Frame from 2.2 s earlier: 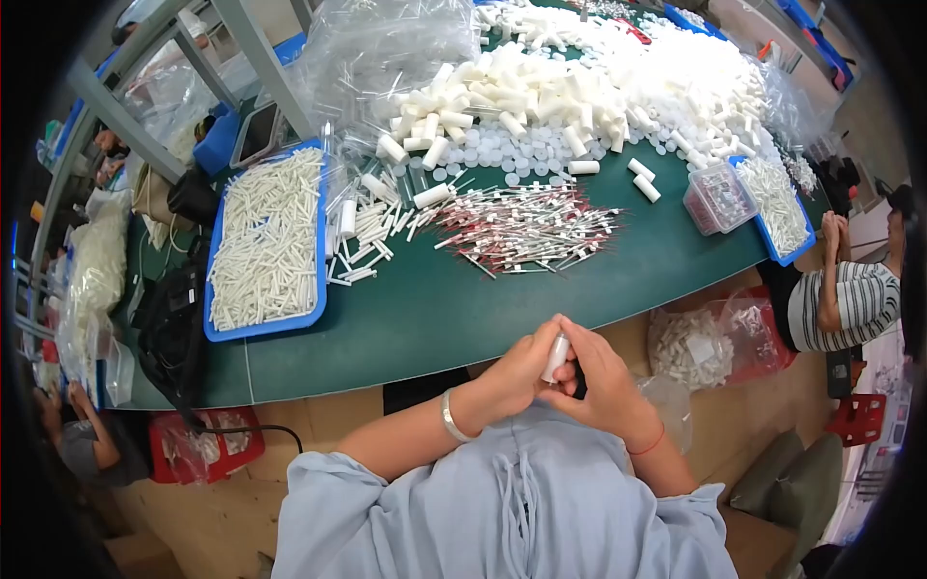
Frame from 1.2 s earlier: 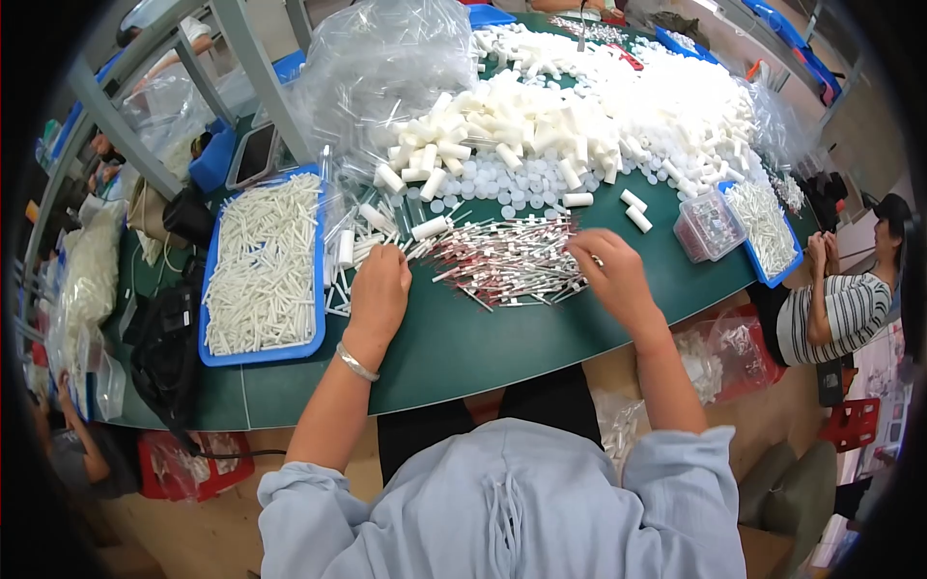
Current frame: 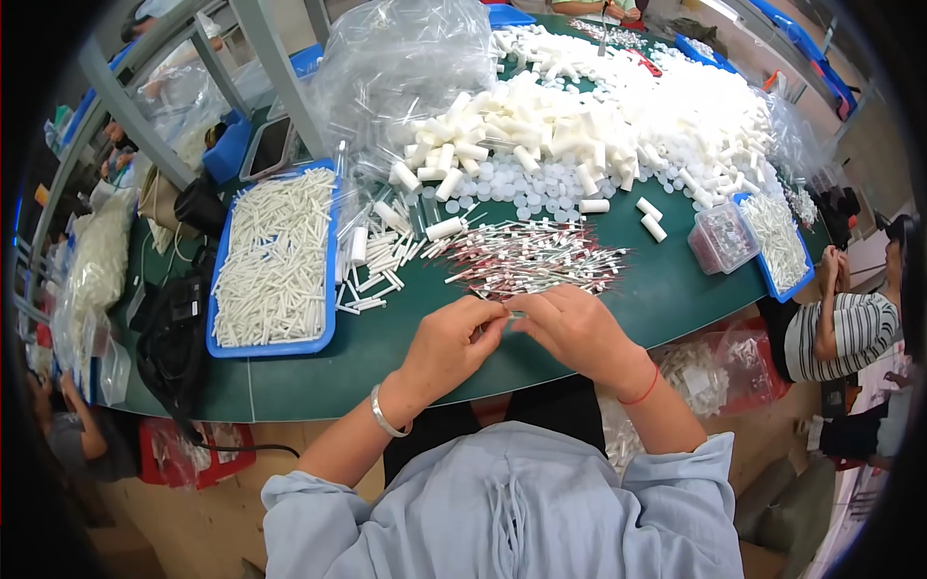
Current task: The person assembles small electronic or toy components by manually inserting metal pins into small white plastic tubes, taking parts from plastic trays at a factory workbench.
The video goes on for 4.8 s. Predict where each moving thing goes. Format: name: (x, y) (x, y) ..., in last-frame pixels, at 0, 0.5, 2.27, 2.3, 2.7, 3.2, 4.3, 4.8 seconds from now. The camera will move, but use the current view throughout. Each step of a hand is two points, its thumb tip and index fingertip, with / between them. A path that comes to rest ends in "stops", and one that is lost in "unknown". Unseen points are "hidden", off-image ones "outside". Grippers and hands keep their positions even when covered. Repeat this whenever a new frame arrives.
thin white tube: (500, 314) hidden (612, 288) (612, 289) (607, 295) (610, 284) (590, 295) (619, 258)
metal pin with red wires: (517, 316) (548, 293) (585, 283) (585, 284) (581, 288) (583, 283) (569, 293) (598, 260)
translucent round cap: hidden hidden (549, 266) (549, 266) (546, 267) (548, 284) (561, 290) (589, 260)
left hand: (499, 323)/(501, 310) (539, 283)/(537, 264) (540, 265)/(549, 251) (540, 266)/(548, 252) (536, 267)/(546, 252) (546, 285)/(552, 271) (558, 296)/(559, 281) (445, 231)/(443, 229)
right hand: (524, 327)/(514, 307) (557, 308)/(553, 289) (588, 287)/(589, 278) (587, 288)/(588, 279) (580, 295)/(583, 288) (590, 286)/(589, 278) (568, 296)/(565, 289) (602, 256)/(595, 255)

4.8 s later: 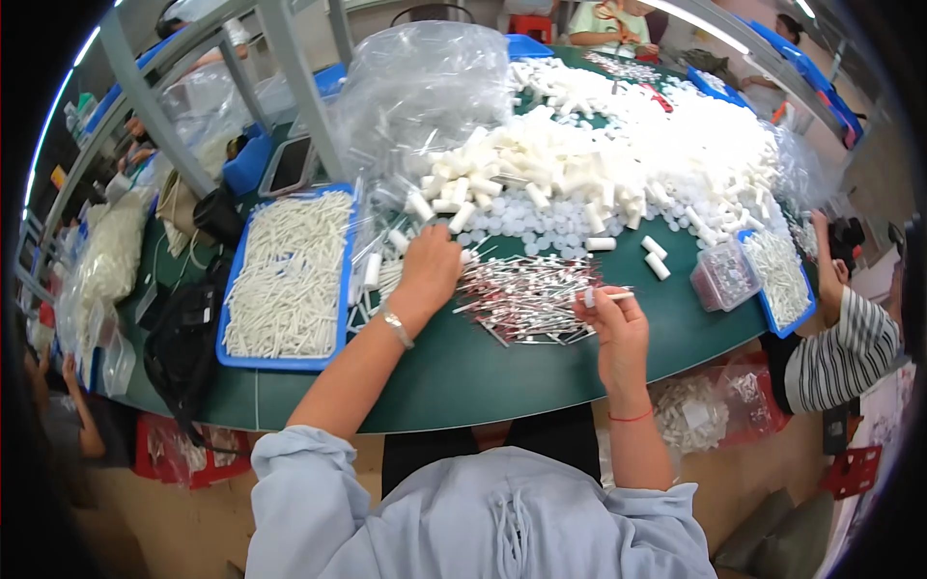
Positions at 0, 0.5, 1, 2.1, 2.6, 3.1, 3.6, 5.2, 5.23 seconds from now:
white foam cylinder: (463, 256) (523, 305) (520, 341) (554, 310) (537, 327) (533, 356) (527, 363) (550, 405) (550, 406)
metal pin with red wires: (598, 297) (548, 303) (541, 330) hidden hidden hidden hidden hidden hidden
translucent round cap: (589, 297) (543, 298) (533, 328) hidden hidden hidden hidden hidden hidden
clear tube sleeve: hidden hidden hidden hidden (514, 320) (527, 351) hidden (549, 402) (549, 403)
left hand: (454, 262)/(452, 260) (529, 320)/(526, 292) (516, 332)/(522, 323) (442, 241)/(442, 219) (522, 325)/(524, 317) (533, 355)/(525, 366) (526, 350)/(518, 376) (550, 358)/(575, 394) (549, 359)/(574, 396)
right hand: (602, 293)/(596, 292) (546, 315)/(546, 298) (552, 339)/(552, 328) (556, 320)/(556, 298) (546, 339)/(542, 315) (531, 373)/(529, 334) (518, 375)/(503, 342) (543, 430)/(559, 370) (542, 431)/(558, 371)

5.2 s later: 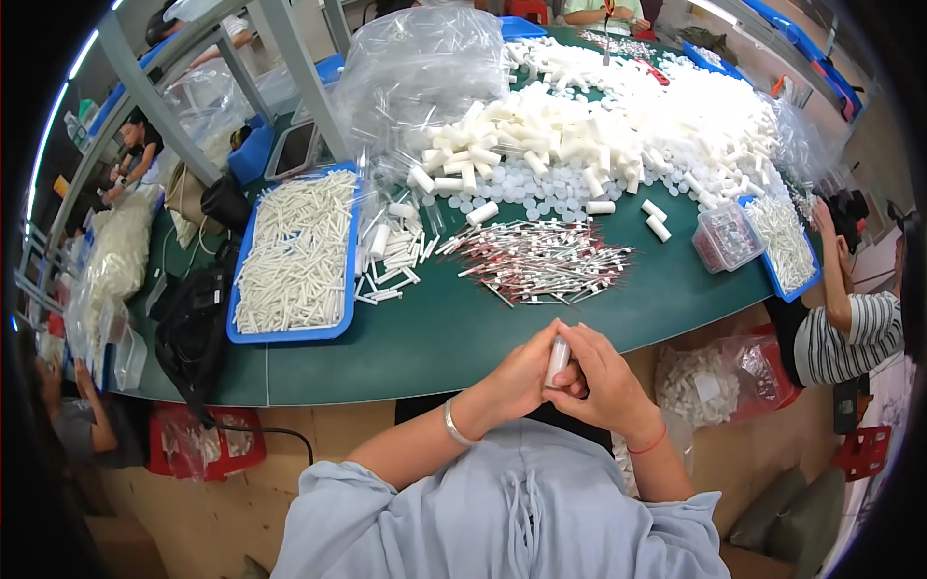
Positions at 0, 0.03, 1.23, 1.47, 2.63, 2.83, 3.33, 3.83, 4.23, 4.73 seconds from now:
thin white tube: hidden hidden hidden (427, 250) (508, 289) (512, 292) (551, 268) (563, 272) (572, 275) (585, 279)
metal pin with red wires: hidden hidden hidden hidden (529, 267) (530, 276) (543, 270) (591, 248) (564, 255) (559, 270)
left hand: (557, 318)/(583, 352) (556, 319)/(582, 354) (418, 284)/(421, 277) (420, 272)/(425, 253) (505, 293)/(510, 288) (507, 296)/(512, 292) (541, 274)/(540, 262) (509, 200)/(510, 195) (536, 244)/(541, 232) (517, 257)/(525, 240)
right hand: (552, 390)/(566, 325) (552, 391)/(564, 326) (634, 360)/(639, 335) (570, 241)/(571, 237) (536, 265)/(533, 257) (533, 279)/(528, 271) (558, 266)/(554, 265) (592, 257)/(587, 258) (572, 266)/(571, 256) (567, 278)/(567, 269)

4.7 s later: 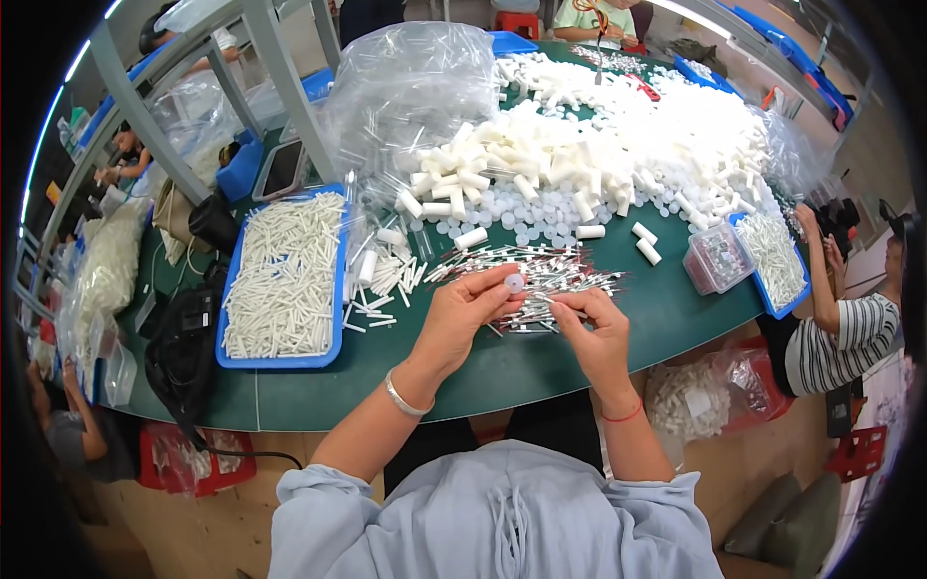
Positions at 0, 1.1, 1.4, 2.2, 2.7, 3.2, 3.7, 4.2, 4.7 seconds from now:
white foam cylinder: (471, 237) (471, 237) (471, 237) (491, 244) (524, 315) (510, 347) (524, 328) (555, 292) (534, 342)
thin white tube: (574, 308) (546, 330) (567, 316) (615, 281) hidden hidden hidden hidden hidden
metal pin with red wires: (547, 300) (535, 327) (549, 321) (596, 283) (548, 310) hidden hidden hidden hidden
translucent round cap: (514, 282) (528, 323) (544, 321) (588, 283) (541, 304) hidden hidden hidden hidden
clear tube sleeve: hidden hidden hidden hidden hidden hidden hidden (513, 278) (521, 338)
left hand: (506, 287)/(514, 269) (524, 324)/(528, 315) (541, 331)/(541, 312) (491, 252)/(489, 245) (528, 318)/(536, 312) (514, 341)/(514, 330) (453, 247)/(440, 235) (501, 284)/(504, 262) (529, 345)/(517, 342)
right hand: (556, 308)/(555, 298) (543, 330)/(546, 326) (551, 324)/(551, 328) (599, 284)/(594, 286) (543, 318)/(546, 306) (540, 349)/(533, 330) (529, 341)/(530, 321) (559, 306)/(556, 287) (537, 354)/(533, 330)

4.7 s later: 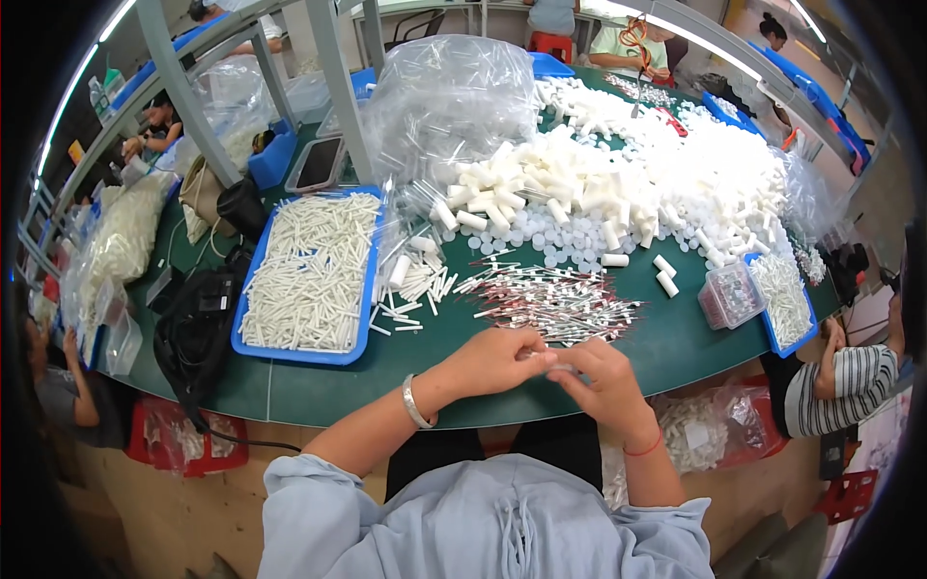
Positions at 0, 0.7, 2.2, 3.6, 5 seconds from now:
white foam cylinder: (558, 359) (561, 376) (628, 484) hidden hidden
clear tube sleeve: (545, 355) hidden (623, 485) hidden hidden
left hand: (552, 362)/(539, 358) (558, 359)/(547, 392) (612, 454)/(608, 451) (468, 296)/(467, 283) (501, 300)/(508, 294)
right hand: (558, 371)/(557, 348) (552, 376)/(536, 351) (606, 499)/(637, 472) (501, 257)/(498, 254) (547, 275)/(538, 270)

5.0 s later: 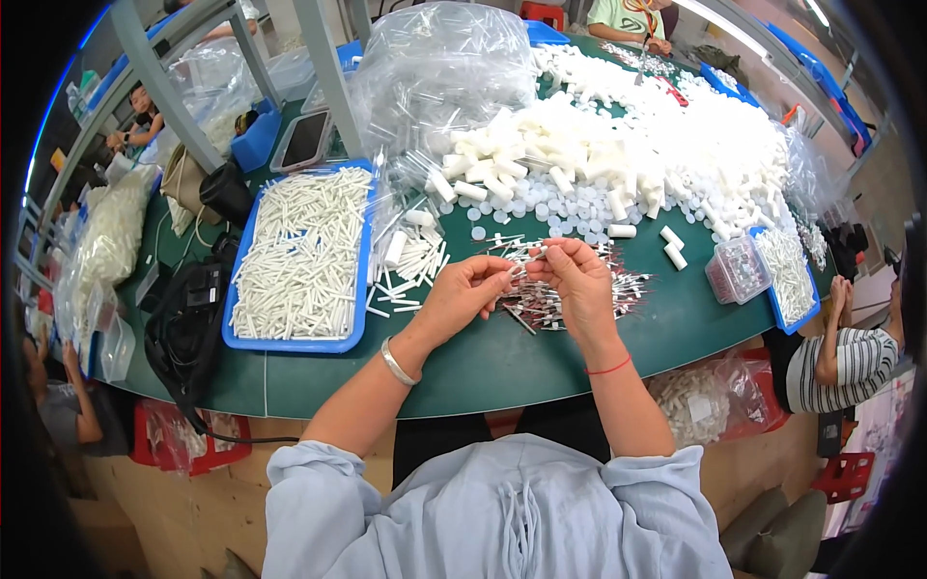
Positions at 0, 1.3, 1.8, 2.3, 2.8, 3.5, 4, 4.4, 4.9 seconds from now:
white foam cylinder: (471, 191) (471, 191) (471, 191) (471, 191) (471, 191) (471, 191) (490, 204) (508, 216) (541, 300)
thin white tube: (513, 269) (570, 293) (577, 300) (580, 301) hidden hidden hidden hidden hidden
metal pin with red wires: (535, 255) (545, 282) (549, 287) (554, 291) (546, 299) (564, 279) (576, 265) (598, 264) (567, 292)
translucent round cap: hidden (511, 268) (519, 274) (523, 282) (526, 297) (543, 297) (566, 265) (590, 265) (563, 289)
left hand: (506, 276)/(513, 269) (519, 279)/(520, 262) (516, 281)/(521, 258) (521, 290)/(523, 271) (524, 295)/(528, 292) (537, 304)/(538, 286) (474, 203)/(476, 196) (510, 225)/(500, 212) (540, 294)/(547, 298)
right hand: (555, 248)/(545, 243) (550, 290)/(549, 280) (558, 294)/(558, 285) (564, 297)/(565, 286) (561, 306)/(560, 298) (550, 296)/(543, 299) (575, 266)/(575, 267) (591, 269)/(589, 268) (565, 300)/(568, 292)

